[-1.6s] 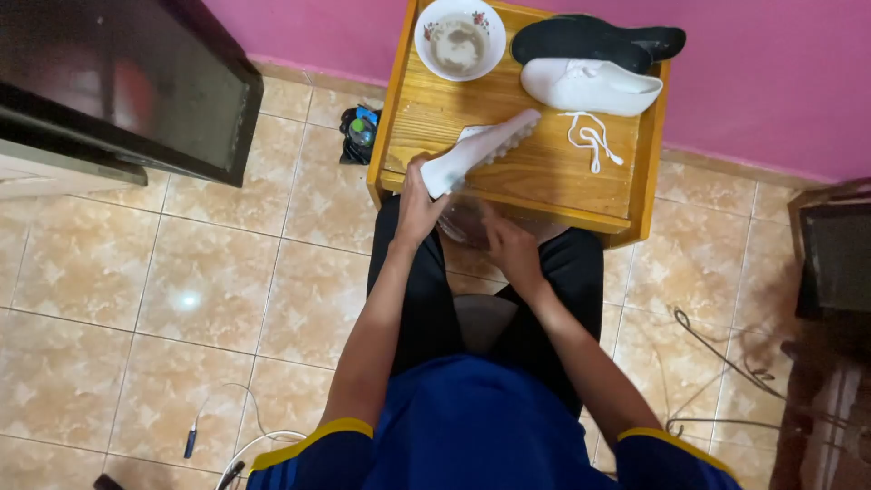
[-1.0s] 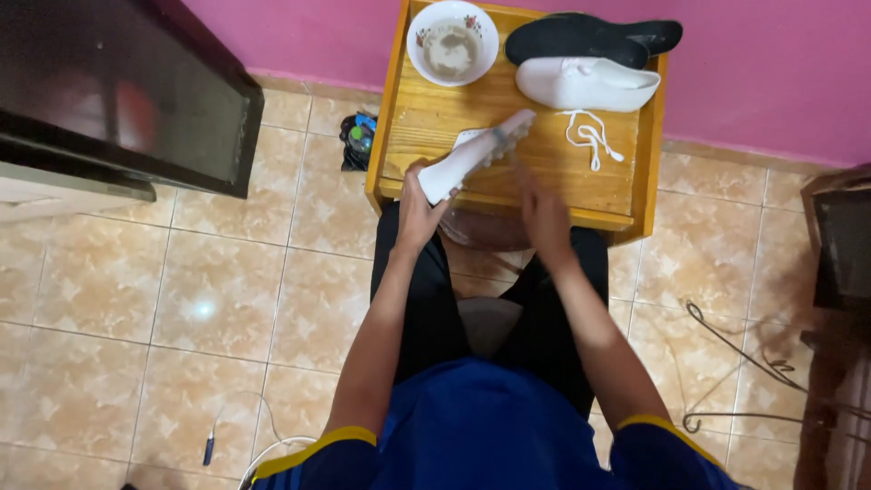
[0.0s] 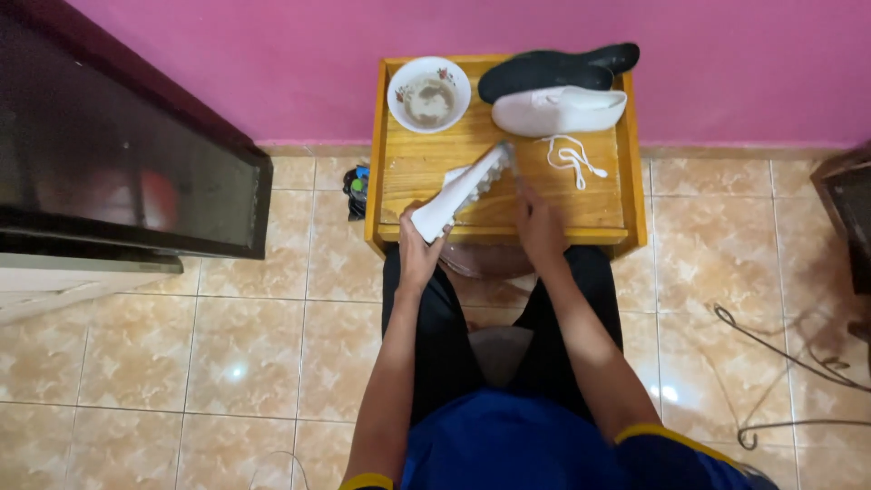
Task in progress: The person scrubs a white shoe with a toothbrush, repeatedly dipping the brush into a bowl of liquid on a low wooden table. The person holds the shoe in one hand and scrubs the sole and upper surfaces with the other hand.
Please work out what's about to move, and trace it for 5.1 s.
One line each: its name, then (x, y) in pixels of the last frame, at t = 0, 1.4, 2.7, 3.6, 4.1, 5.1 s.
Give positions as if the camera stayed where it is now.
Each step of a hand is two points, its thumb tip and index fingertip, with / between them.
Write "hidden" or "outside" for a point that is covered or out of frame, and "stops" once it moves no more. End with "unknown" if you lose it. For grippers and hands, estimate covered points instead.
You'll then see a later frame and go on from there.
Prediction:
toothbrush: (516, 167) (460, 236) (460, 230) (448, 244) (482, 203) (508, 179)
right hand: (520, 198)/(519, 193) (474, 263)/(472, 249) (474, 259)/(473, 248) (465, 264)/(461, 256) (492, 234)/(490, 226) (516, 203)/(520, 208)

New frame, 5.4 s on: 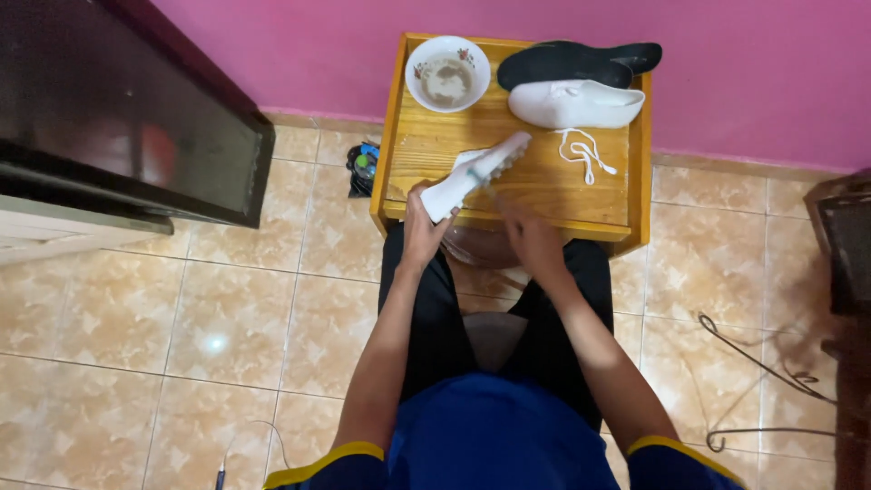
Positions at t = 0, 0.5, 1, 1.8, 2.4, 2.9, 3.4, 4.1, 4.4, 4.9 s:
toothbrush: (487, 189) (537, 154) (542, 156) (525, 164) (505, 174) (516, 178) (515, 179) (470, 218) (465, 224) (491, 211)
right hand: (498, 214)/(499, 207) (544, 177)/(542, 162) (550, 176)/(546, 169) (531, 186)/(532, 182) (519, 202)/(516, 195) (522, 207)/(524, 197) (521, 207)/(519, 200) (481, 244)/(487, 256) (474, 256)/(472, 236) (495, 241)/(494, 246)

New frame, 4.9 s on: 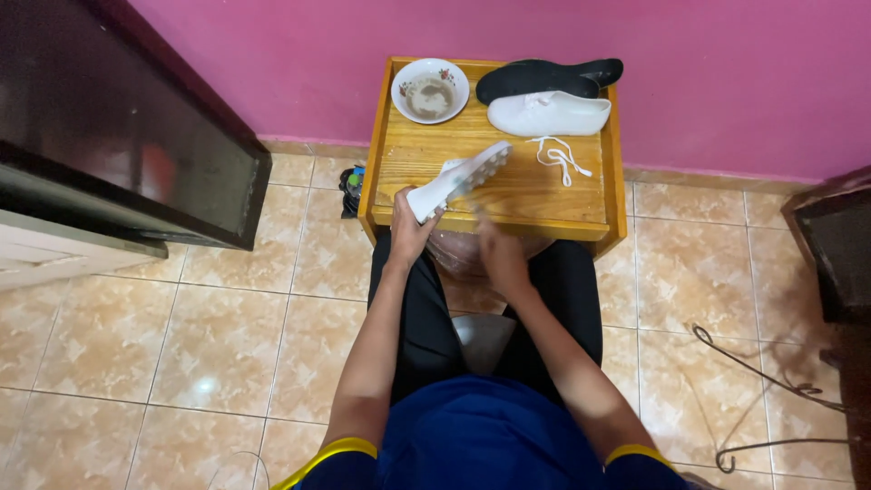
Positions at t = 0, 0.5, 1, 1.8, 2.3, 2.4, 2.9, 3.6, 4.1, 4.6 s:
toothbrush: (472, 203) (476, 195) (441, 223) (440, 222) (442, 221) (442, 222) (441, 222) (457, 209) (459, 207) (464, 208)
right hand: (477, 230)/(477, 238) (485, 222)/(484, 217) (459, 250)/(453, 229) (456, 250)/(450, 232) (454, 251)/(452, 228) (453, 250)/(449, 229) (455, 251)/(451, 229) (464, 241)/(462, 221) (469, 241)/(468, 219) (471, 237)/(469, 226)

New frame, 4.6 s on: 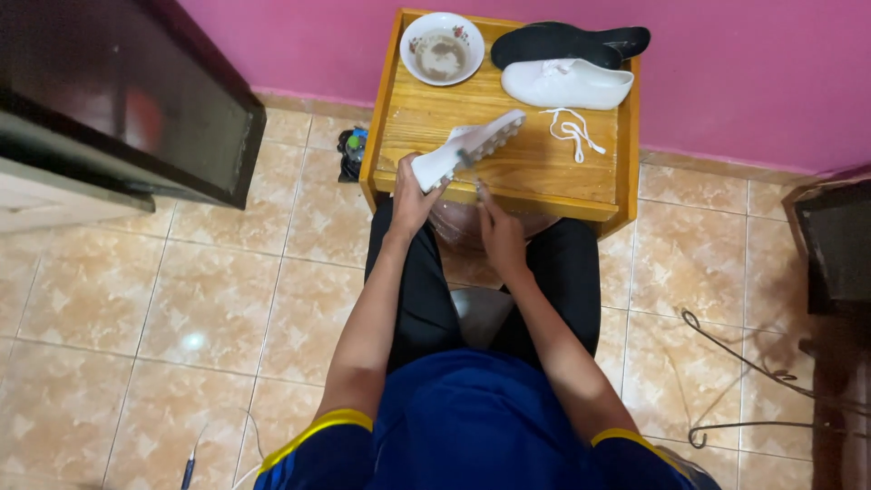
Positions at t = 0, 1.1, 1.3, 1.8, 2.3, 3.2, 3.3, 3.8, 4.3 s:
toothbrush: (475, 176) (443, 194) (449, 188) (449, 191) (450, 191) (484, 162) (507, 143) (522, 132) (496, 146)
right hand: (480, 207)/(478, 195) (456, 227)/(454, 215) (458, 219)/(455, 195) (461, 224)/(460, 218) (461, 220)/(459, 205) (500, 190)/(497, 189) (515, 169)/(521, 176) (533, 156)/(538, 165) (510, 180)/(511, 174)

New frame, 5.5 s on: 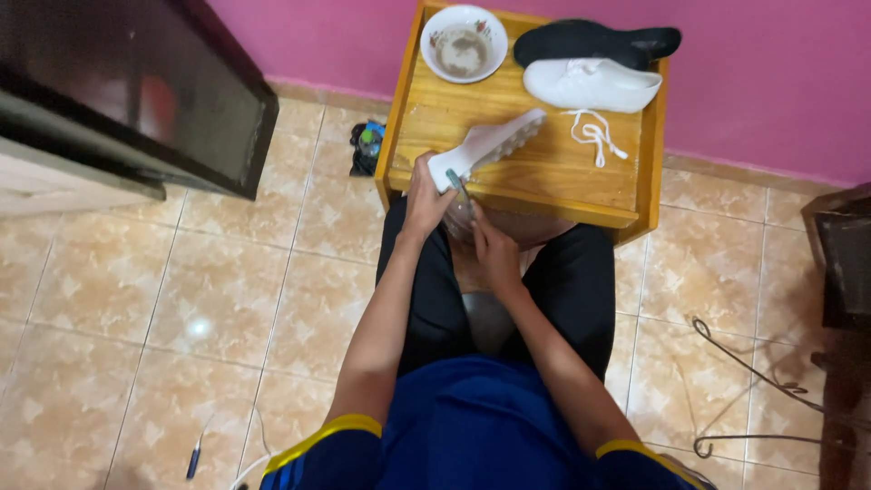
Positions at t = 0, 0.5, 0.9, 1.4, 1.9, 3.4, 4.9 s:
toothbrush: (461, 192) (456, 196) (471, 183) (492, 174) (484, 182) (469, 188) (482, 183)
right hand: (476, 227)/(474, 202) (470, 224)/(469, 210) (482, 218)/(478, 200) (500, 208)/(499, 186) (494, 215)/(493, 196) (483, 223)/(480, 199) (493, 217)/(492, 200)

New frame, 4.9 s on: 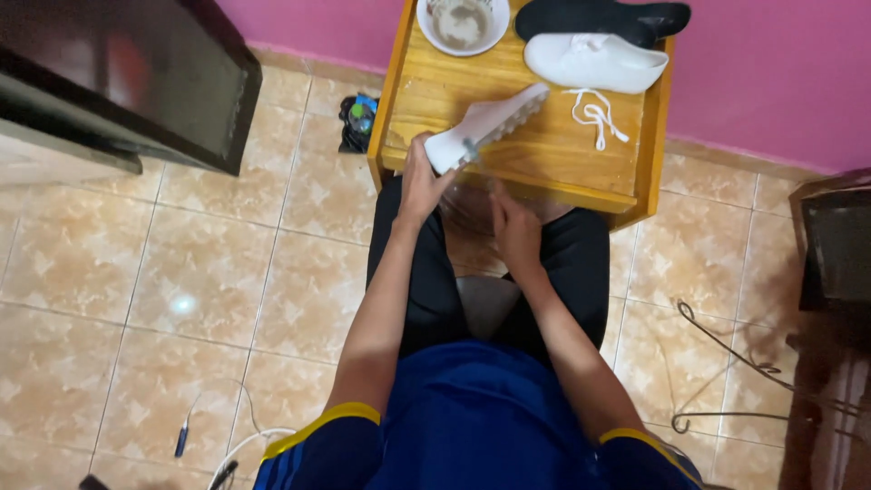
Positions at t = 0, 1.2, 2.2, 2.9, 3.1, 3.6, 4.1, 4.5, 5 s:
toothbrush: (480, 165) (499, 150) (513, 158) (568, 127) (553, 141) (562, 121) (563, 118) (564, 123) (535, 134)
right hand: (492, 200)/(491, 183) (496, 187)/(496, 175) (525, 191)/(522, 195) (567, 152)/(568, 139) (555, 173)/(557, 158) (558, 148)/(562, 141) (561, 144)/(564, 134) (566, 158)/(569, 142) (541, 177)/(540, 172)

